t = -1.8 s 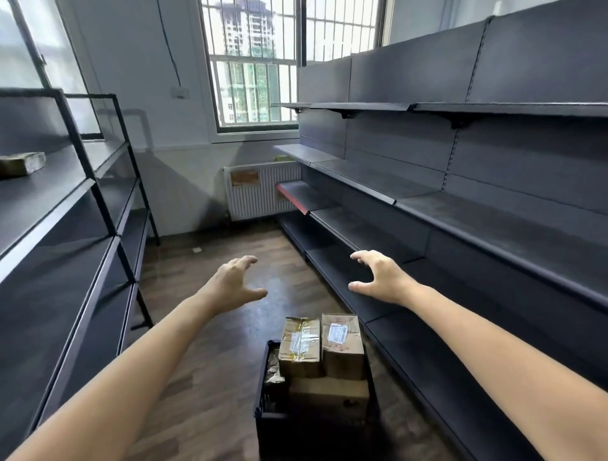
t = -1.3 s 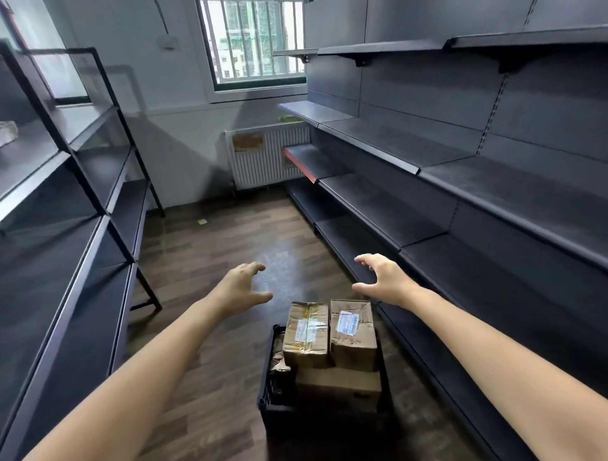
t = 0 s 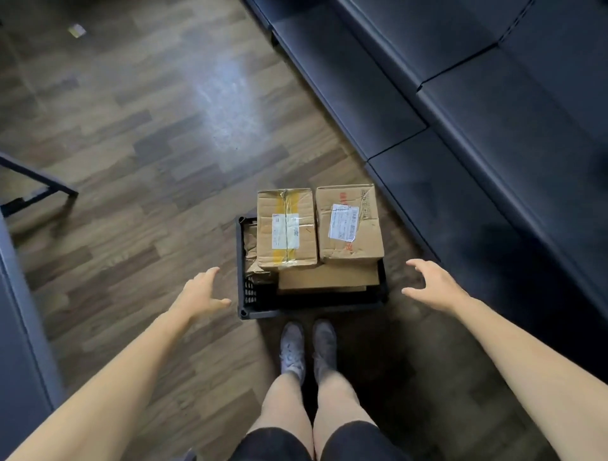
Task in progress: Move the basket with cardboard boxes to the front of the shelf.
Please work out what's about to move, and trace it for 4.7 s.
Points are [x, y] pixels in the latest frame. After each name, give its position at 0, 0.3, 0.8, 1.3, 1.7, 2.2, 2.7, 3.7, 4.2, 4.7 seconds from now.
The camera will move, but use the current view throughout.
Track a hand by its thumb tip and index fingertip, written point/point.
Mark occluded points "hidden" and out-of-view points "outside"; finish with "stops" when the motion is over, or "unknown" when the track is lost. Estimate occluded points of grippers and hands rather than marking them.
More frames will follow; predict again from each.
black plastic basket: [312, 268] [312, 268] [312, 268] [307, 259] [306, 260] [306, 260] [306, 259] [304, 250] [280, 221] [238, 117]
cardboard box with red lettering: [349, 223] [349, 223] [349, 223] [356, 225] [356, 226] [354, 228] [354, 228] [346, 216] [325, 148] outside
cardboard box with yellow tape: [286, 228] [286, 228] [286, 228] [283, 229] [282, 230] [282, 231] [283, 231] [275, 218] [235, 162] outside
flat PICO cardboard box: [329, 275] [329, 275] [329, 275] [328, 277] [329, 277] [328, 276] [329, 276] [322, 262] [301, 225] [262, 98]
left hand: [230, 301]/[216, 268] [234, 314]/[215, 289] [248, 304]/[227, 286] [250, 300]/[240, 273] [247, 292]/[236, 271] [249, 303]/[239, 276] [255, 308]/[240, 281] [239, 300]/[238, 271] [199, 279]/[191, 244] [91, 209]/[56, 150]
right hand: [402, 290]/[407, 261] [389, 297]/[397, 275] [372, 297]/[385, 275] [375, 297]/[386, 269] [367, 284]/[384, 266] [373, 295]/[383, 268] [376, 300]/[382, 277] [375, 290]/[373, 269] [366, 253]/[365, 227] [381, 136]/[371, 94]

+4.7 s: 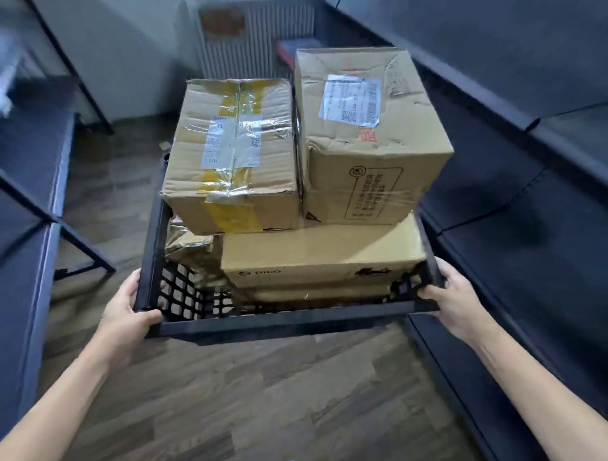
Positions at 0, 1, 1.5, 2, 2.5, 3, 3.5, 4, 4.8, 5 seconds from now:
black plastic basket: [293, 252] [258, 182] [249, 122] [235, 85] [244, 57] [260, 42] [265, 44] [279, 80] [288, 153] [288, 162]
cardboard box with red lettering: [369, 135] outside outside outside outside outside [328, 3] [335, 60] [325, 149] [324, 160]
cardboard box with yellow tape: [234, 154] [182, 3] outside outside outside outside outside [302, 37] [300, 124] [301, 134]
flat PICO cardboard box: [323, 252] [292, 144] [272, 83] [251, 53] [260, 31] [272, 27] [272, 36] [282, 78] [287, 156] [287, 166]
left hand: [158, 318]/[151, 266] [64, 208]/[62, 144] [115, 130]/[116, 87] [137, 79]/[140, 52] [171, 46]/[175, 24] [196, 24]/[203, 12] [218, 23]/[231, 18] [243, 54]/[257, 48] [256, 132]/[269, 126] [256, 141]/[270, 135]
right hand: [417, 295]/[410, 261] [420, 203]/[415, 160] [362, 120]/[356, 93] [315, 81]/[313, 62] [305, 57]/[306, 41] [302, 51]/[308, 40] [276, 54]/[287, 41] [277, 97]/[292, 97] [281, 180]/[291, 174] [281, 189]/[290, 182]

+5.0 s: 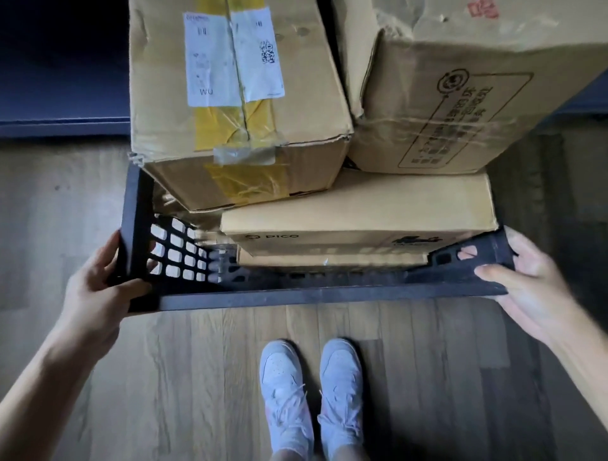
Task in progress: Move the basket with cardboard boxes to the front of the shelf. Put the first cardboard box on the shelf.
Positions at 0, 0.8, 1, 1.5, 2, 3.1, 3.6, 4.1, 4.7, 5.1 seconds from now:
black plastic basket: [315, 200] [310, 203] [313, 202] [316, 202] [347, 109] [347, 109] [347, 109] [347, 109] [347, 109] hidden
cardboard box with red lettering: [464, 52] [456, 86] [455, 90] [443, 76] [442, 80] [430, 79] [430, 77] outside hidden hidden
cardboard box with yellow tape: [237, 86] [238, 126] [235, 120] [227, 90] hidden hidden hidden hidden hidden hidden
flat PICO cardboard box: [359, 209] [354, 238] [354, 239] [356, 239] [373, 236] [373, 236] [373, 236] [373, 236] [373, 236] hidden
left hand: [151, 290]/[146, 227] [165, 314]/[152, 256] [164, 316]/[151, 255] [167, 308]/[132, 260] [112, 281]/[73, 217] [417, 99]/[336, 57] [406, 123]/[420, 24] unknown
right hand: [475, 270]/[473, 229] [457, 295]/[465, 247] [456, 296]/[466, 248] [453, 292]/[486, 251] [483, 283]/[514, 220] [508, 144]/[568, 89] [477, 146]/[542, 98] outside unknown

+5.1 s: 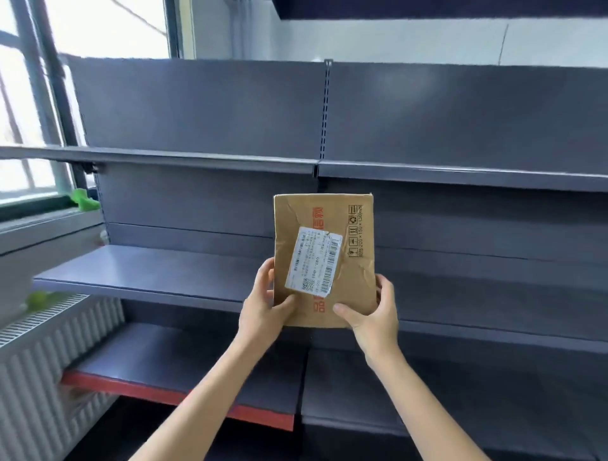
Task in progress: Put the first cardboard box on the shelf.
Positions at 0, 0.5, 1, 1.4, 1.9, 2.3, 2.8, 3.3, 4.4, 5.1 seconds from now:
cardboard box with red lettering: [324, 260] [319, 234] [309, 238] [303, 237] [273, 255] [269, 249] [282, 265] [302, 292] [330, 277] [347, 267]
left hand: [298, 295]/[287, 255] [289, 269]/[275, 227] [282, 267]/[266, 233] [272, 249]/[263, 229] [255, 222]/[252, 195] [237, 240]/[220, 212] [247, 274]/[219, 264] [255, 307]/[243, 294] [297, 290]/[292, 271] [315, 281]/[310, 264]
right hand: [331, 306]/[367, 274] [331, 280]/[363, 254] [329, 280]/[346, 255] [323, 280]/[338, 260] [303, 296]/[312, 273] [312, 276]/[335, 251] [311, 298]/[339, 262] [342, 318]/[355, 283] [361, 300]/[375, 272] [374, 290]/[386, 264]

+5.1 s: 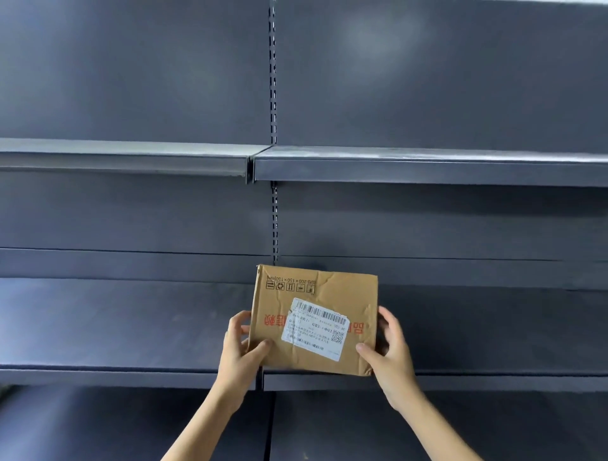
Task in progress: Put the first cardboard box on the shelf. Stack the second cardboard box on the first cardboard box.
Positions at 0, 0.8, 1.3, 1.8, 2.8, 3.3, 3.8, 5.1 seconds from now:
cardboard box with red lettering: [313, 320] [319, 296] [317, 283] [317, 279] stops
left hand: [267, 342]/[258, 314] [290, 324]/[273, 291] [289, 307]/[275, 277] [290, 304]/[275, 276] outside outside outside outside
right hand: [356, 348]/[373, 307] [344, 323]/[362, 294] [340, 308]/[356, 280] [339, 304]/[355, 278] outside outside outside outside

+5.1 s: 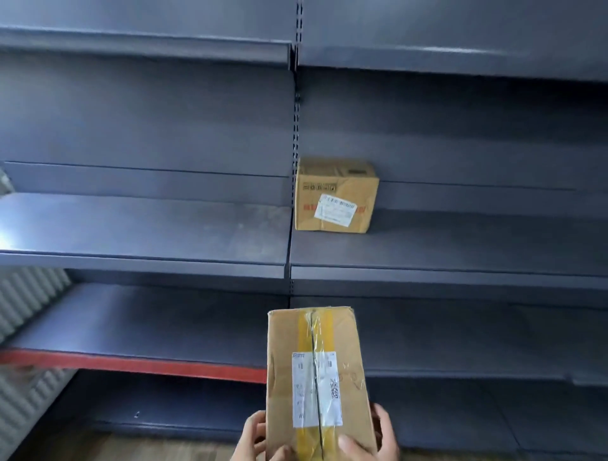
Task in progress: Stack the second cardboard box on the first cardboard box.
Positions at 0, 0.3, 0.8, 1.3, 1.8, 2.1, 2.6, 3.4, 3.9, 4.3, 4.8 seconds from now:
cardboard box with yellow tape: [318, 388] [314, 324] [329, 214] [335, 203] [344, 208] [342, 230] [349, 272] [424, 267] [412, 267] [384, 265] [363, 269]
left hand: [294, 456]/[280, 422] [281, 390]/[270, 356] [291, 279]/[276, 246] [298, 259]/[280, 230] [308, 259]/[290, 232] [301, 274]/[291, 247] [309, 315]/[304, 288] [385, 256]/[362, 237] [382, 212]/[370, 165] [345, 226]/[335, 190] [316, 274]/[306, 255]
right hand: [340, 448]/[363, 408] [334, 379]/[364, 341] [348, 271]/[385, 236] [354, 258]/[388, 228] [361, 263]/[390, 240] [357, 281]/[384, 260] [361, 327]/[390, 306] [446, 311]/[467, 287] [445, 308]/[457, 275] [428, 287]/[439, 254] [408, 282]/[424, 254]

